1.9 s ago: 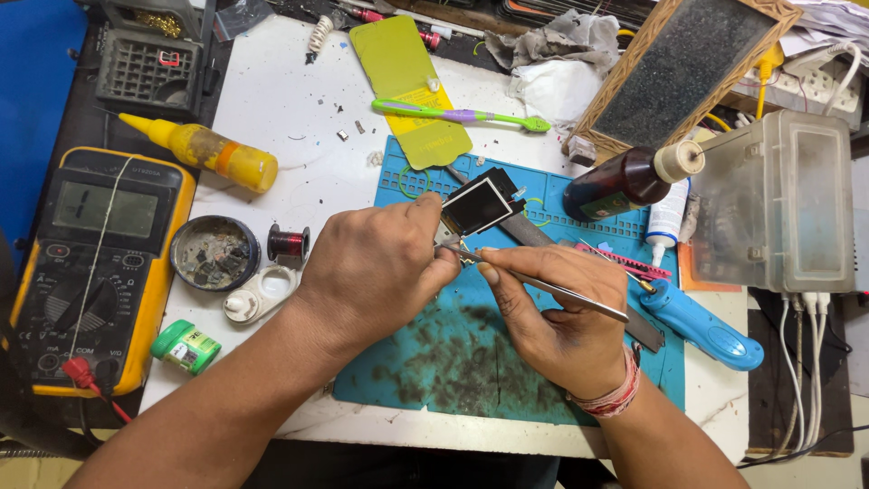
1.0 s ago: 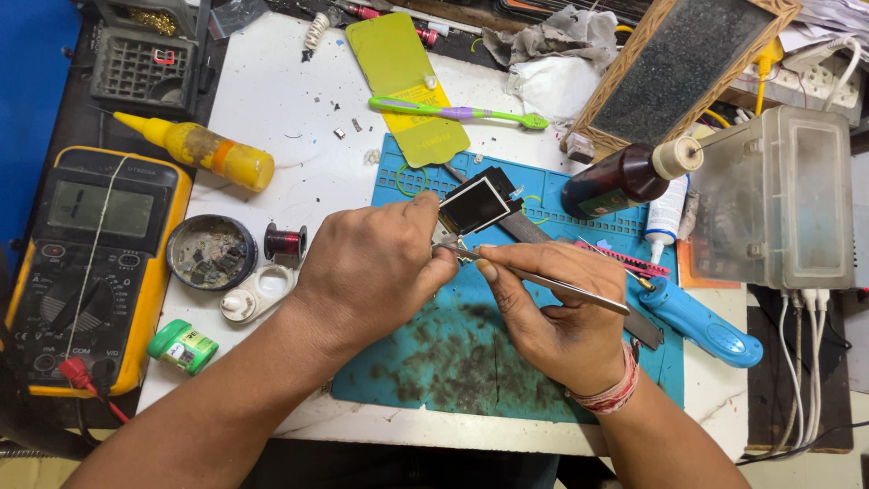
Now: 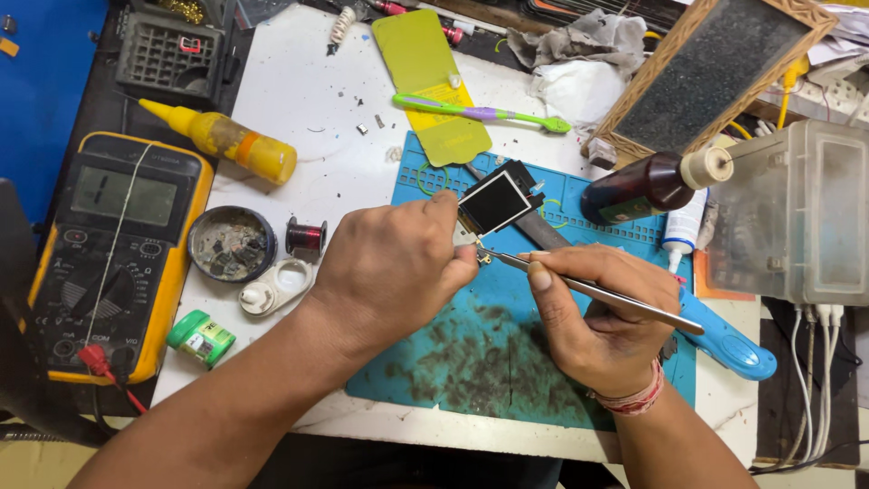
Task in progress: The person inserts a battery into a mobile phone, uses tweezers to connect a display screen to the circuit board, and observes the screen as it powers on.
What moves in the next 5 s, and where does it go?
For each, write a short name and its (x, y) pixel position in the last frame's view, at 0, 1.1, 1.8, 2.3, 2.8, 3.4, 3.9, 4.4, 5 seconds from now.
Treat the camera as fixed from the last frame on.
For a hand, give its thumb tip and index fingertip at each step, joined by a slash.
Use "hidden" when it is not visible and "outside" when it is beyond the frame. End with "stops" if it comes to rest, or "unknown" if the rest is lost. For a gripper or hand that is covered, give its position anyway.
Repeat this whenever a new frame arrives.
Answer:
phone circuit board with display screen: (481, 215) (486, 201) (514, 241) (508, 236) (528, 251) stops
metal tweezers: (595, 292) (547, 223) (582, 197) stops
white phone battery: hidden hidden (513, 271) (613, 378) (597, 342) (581, 303) (545, 271) (538, 279) (536, 286)
left hand: (474, 255)/(442, 234) (497, 255)/(495, 227) (504, 271)/(527, 278) (499, 266)/(535, 265) (523, 292)/(560, 270) (516, 287)/(549, 283) (519, 273)/(546, 283) (521, 272)/(547, 287) (520, 284)/(541, 290)
right hand: (537, 265)/(543, 256) (534, 246)/(553, 199) (521, 322)/(555, 233) (657, 387)/(652, 380) outside (604, 330)/(597, 282) (555, 287)/(565, 233) (552, 291)/(558, 240) (548, 333)/(566, 249)

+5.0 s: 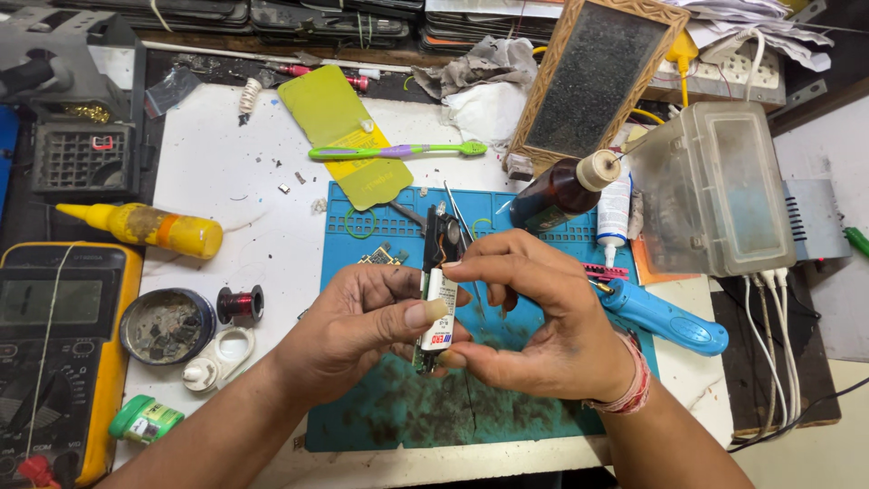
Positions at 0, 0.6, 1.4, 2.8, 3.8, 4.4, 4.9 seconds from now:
phone circuit board with display screen: (429, 278) (430, 280) (439, 277) (415, 262) (405, 264) stops
metal tweezers: (459, 217) (459, 217) (459, 217) (522, 237) (475, 322) (463, 326) (463, 319)
left hand: (421, 311)/(453, 310) (424, 320)/(455, 304) (434, 319)/(453, 314) (413, 302)/(396, 281) (394, 308)/(369, 279) (390, 311)/(371, 272) (388, 305)/(368, 283)
right hand: (456, 354)/(452, 270) (449, 362)/(450, 277) (447, 347)/(458, 271) (523, 202)/(526, 197) (439, 306)/(437, 291) (423, 309)/(423, 296) (421, 305)/(419, 294)

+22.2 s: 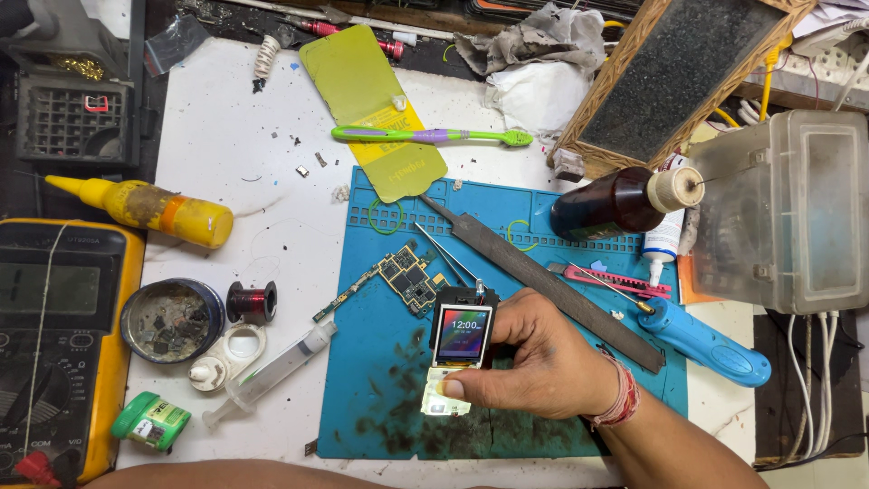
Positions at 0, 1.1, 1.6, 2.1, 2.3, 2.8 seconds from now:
phone circuit board with display screen: (458, 353) (458, 352) (478, 313) (497, 272) (488, 294) (514, 311)
right hand: (451, 393)/(450, 384) (450, 391)/(450, 381) (461, 356)/(452, 345) (493, 292)/(495, 272) (487, 317)/(493, 278) (510, 313)/(514, 294)

